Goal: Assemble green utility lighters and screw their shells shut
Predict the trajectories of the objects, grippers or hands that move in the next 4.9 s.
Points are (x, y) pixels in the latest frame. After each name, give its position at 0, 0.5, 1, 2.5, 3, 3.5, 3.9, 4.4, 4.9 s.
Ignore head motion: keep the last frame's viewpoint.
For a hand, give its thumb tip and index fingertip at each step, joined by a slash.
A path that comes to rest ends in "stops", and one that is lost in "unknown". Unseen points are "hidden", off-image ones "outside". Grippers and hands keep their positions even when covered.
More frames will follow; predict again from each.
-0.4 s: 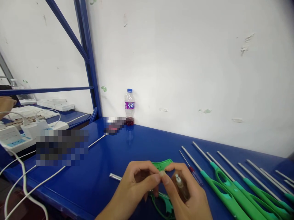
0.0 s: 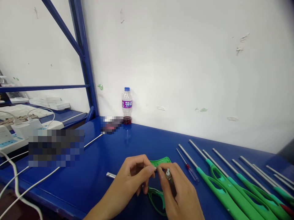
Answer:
clear lighter fuel tank: (171, 182) (166, 182) (163, 181) hidden hidden (167, 191) (166, 190) (162, 195) (163, 202)
small white valve clip: (155, 169) (160, 175) (160, 179) (159, 181) (157, 179) (163, 186) (161, 186) (158, 190) (158, 197)
left hand: (159, 167)/(152, 179) (164, 173)/(155, 187) (164, 176)/(156, 190) (160, 180)/(157, 194) (157, 172)/(153, 188) (165, 181)/(158, 200) (162, 179)/(154, 193) (162, 187)/(149, 199) (163, 195)/(147, 203)
right hand: (161, 170)/(156, 174) (161, 173)/(154, 177) (162, 176)/(156, 184) unknown

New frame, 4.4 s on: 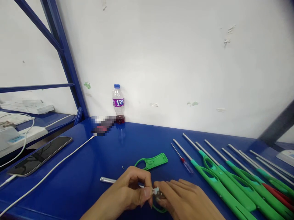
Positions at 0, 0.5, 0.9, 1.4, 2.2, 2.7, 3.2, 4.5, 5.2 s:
clear lighter fuel tank: (160, 194) (160, 203) (160, 192) (187, 179) (179, 190) (177, 189) (179, 191) (175, 189) (182, 188)
open green lighter body with metal nozzle: (158, 204) (158, 204) (158, 204) (158, 204) (163, 199) (163, 199) (164, 202) stops
small white valve clip: (155, 191) (155, 200) (153, 189) hidden hidden hidden hidden hidden hidden
left hand: (159, 189)/(147, 202) (160, 198)/(144, 207) (154, 180)/(145, 196) (146, 166)/(146, 176) (138, 185)/(145, 195) (138, 181)/(146, 195) (136, 184)/(145, 198) (141, 185)/(159, 194) (135, 188)/(158, 199)
right hand: (162, 192)/(160, 204) (161, 201)/(159, 205) (160, 193)/(154, 197) (185, 181)/(176, 182) (174, 193)/(175, 202) (173, 190)/(178, 200) (173, 195)/(166, 189) (171, 188)/(172, 205) (174, 186)/(174, 203)

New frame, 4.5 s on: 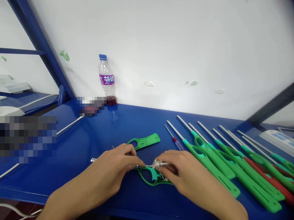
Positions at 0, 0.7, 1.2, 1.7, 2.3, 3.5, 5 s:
clear lighter fuel tank: (164, 164) (170, 163) (170, 165) (168, 165) (165, 156) (162, 158) hidden
open green lighter body with metal nozzle: (153, 174) (153, 175) (153, 174) (150, 175) (145, 172) stops
left hand: (130, 162)/(147, 169) (124, 165)/(146, 173) (123, 165)/(146, 172) (139, 168)/(149, 163) (149, 158)/(155, 161) (150, 158)/(157, 162) unknown
right hand: (159, 164)/(159, 178) (162, 161)/(161, 176) (160, 166)/(165, 178) (162, 164)/(158, 173) (164, 151)/(170, 170) (160, 154)/(168, 173) unknown

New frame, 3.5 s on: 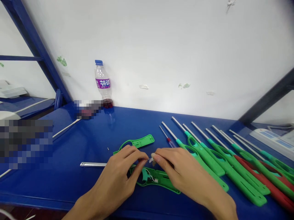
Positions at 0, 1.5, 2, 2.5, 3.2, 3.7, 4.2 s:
clear lighter fuel tank: (155, 158) hidden hidden (152, 158) (153, 158) (161, 157) (156, 159)

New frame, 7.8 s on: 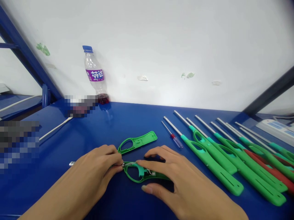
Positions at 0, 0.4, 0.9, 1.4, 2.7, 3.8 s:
left hand: (121, 162)/(120, 173) (121, 163)/(122, 176) (121, 165)/(127, 174) (125, 161)/(127, 169) (119, 165)/(130, 170) (125, 163)/(135, 170)
right hand: (144, 187)/(134, 164) (147, 186)/(136, 165) (147, 185)/(137, 169) (148, 183)/(145, 175) (148, 181)/(146, 171) (148, 180)/(146, 169)

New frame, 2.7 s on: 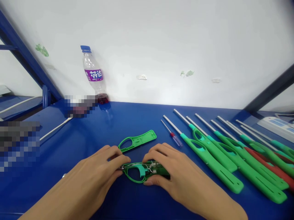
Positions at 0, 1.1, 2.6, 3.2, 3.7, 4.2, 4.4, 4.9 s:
left hand: (117, 164)/(129, 169) (124, 162)/(134, 169) (127, 164)/(136, 172) (127, 163)/(136, 167) (128, 163)/(135, 169) stops
right hand: (147, 179)/(145, 170) (146, 178)/(145, 167) (146, 178)/(146, 169) (148, 178)/(150, 172) (152, 173)/(147, 164) (162, 164)/(152, 168) (162, 163)/(151, 169) (163, 164)/(149, 169)

